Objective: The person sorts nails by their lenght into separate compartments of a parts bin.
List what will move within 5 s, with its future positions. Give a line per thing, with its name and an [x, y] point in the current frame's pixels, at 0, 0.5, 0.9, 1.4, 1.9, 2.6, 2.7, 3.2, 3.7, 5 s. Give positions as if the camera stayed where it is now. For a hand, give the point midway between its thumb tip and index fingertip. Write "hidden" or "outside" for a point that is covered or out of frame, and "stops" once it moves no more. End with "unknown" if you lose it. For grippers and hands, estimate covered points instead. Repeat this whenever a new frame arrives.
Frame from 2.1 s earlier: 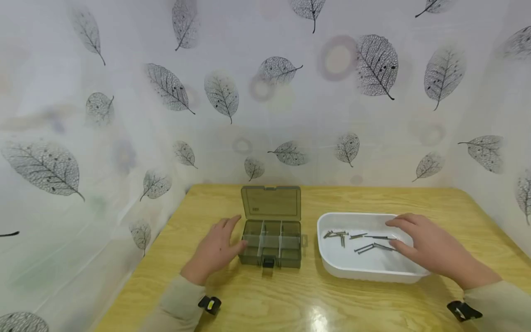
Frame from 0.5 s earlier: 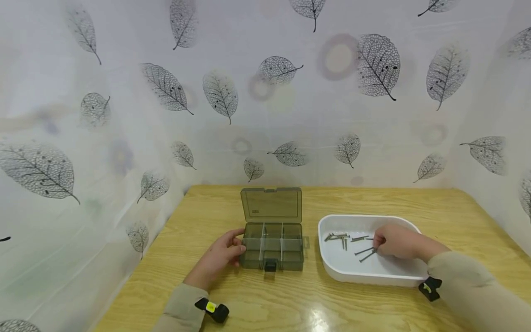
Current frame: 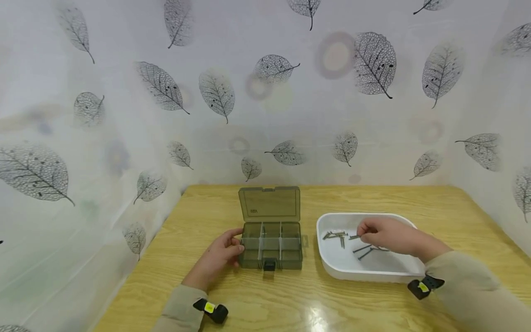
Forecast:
long steel nail: [359, 236] [317, 230] [292, 235] [287, 239] [288, 256] stops
long steel nail: [382, 249] [382, 249] [382, 249] [382, 249] [382, 249] [382, 249] [382, 249] [378, 246] [375, 244] [336, 227]
right hand: [360, 238] [317, 230] [292, 234] [286, 235] [301, 233] [358, 240] [364, 243] [374, 250] [375, 249] [333, 228]

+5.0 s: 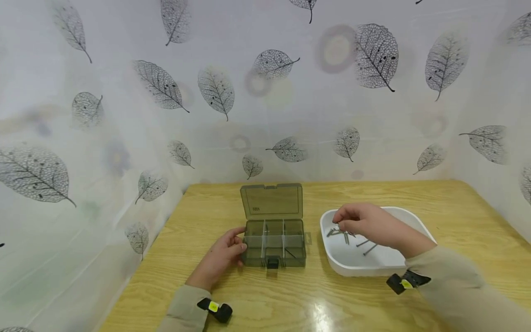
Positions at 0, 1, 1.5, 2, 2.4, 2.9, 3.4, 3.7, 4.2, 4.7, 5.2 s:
long steel nail: [339, 224] [290, 217] [295, 234] stops
long steel nail: [379, 231] [379, 231] [379, 231] [379, 231] [379, 231] [379, 231] [373, 234] [372, 237] [373, 231] [342, 225] [299, 233]
right hand: [336, 225] [289, 216] [301, 213] [344, 217] [376, 222] [382, 232] [377, 236] [377, 242] [374, 237] [342, 230] [303, 234]

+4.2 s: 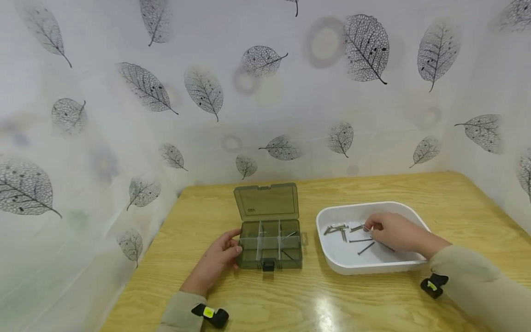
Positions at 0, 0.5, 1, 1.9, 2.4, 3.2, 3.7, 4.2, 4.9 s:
long steel nail: [368, 229] [336, 224] [293, 233] [293, 255] stops
long steel nail: [387, 246] [387, 246] [387, 246] [387, 246] [387, 246] [387, 246] [387, 246] [371, 244] [356, 233]
right hand: [370, 234] [336, 229] [296, 235] [300, 229] [327, 227] [373, 240] [377, 239] [378, 242] [356, 231]

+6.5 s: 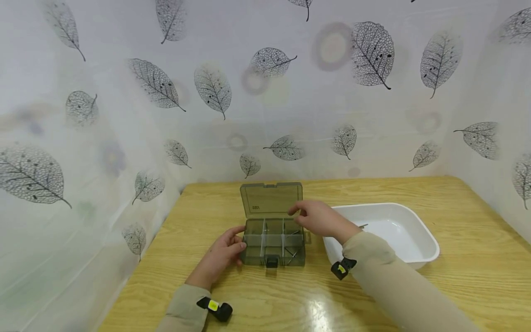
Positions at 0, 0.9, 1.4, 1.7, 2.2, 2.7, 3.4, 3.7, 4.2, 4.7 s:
long steel nail: [293, 217] [292, 234] [292, 234] [292, 234] [292, 234] [292, 234] [292, 234] [292, 234] [292, 234] hidden
long steel nail: [367, 248] [367, 248] [367, 248] [367, 248] [366, 247] [366, 247] [358, 237] [353, 231] [329, 227] [299, 229]
right hand: [291, 217] [333, 227] [359, 238] [364, 246] [366, 248] [367, 249] [359, 238] [350, 232] [326, 226] [300, 227]

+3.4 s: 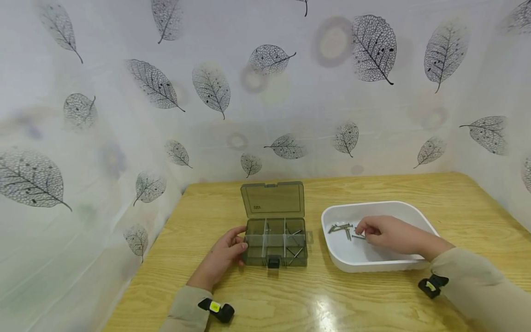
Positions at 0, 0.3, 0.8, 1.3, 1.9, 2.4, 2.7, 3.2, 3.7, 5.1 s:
long steel nail: [361, 237] [355, 231] [331, 227] [300, 229] [296, 233] [297, 253] [297, 253] [297, 253] [297, 253] hidden
long steel nail: [362, 240] [362, 240] [362, 240] [362, 240] [362, 240] [362, 240] [362, 240] [362, 240] [361, 240] [354, 229]
right hand: [362, 237] [352, 232] [327, 226] [301, 227] [297, 230] [320, 223] [341, 225] [359, 234] [362, 242] [354, 232]

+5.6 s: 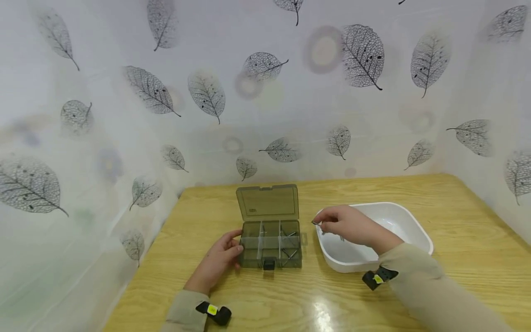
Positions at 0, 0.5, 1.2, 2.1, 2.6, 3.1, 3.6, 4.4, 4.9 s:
long steel nail: [317, 224] [296, 219] [290, 234] stops
short brass screw: hidden hidden hidden hidden [353, 227] [356, 235] [358, 238] [356, 233] [338, 223]
right hand: [317, 225] [296, 219] [291, 217] [333, 217] [356, 224] [359, 235] [362, 241] [356, 237] [337, 224]

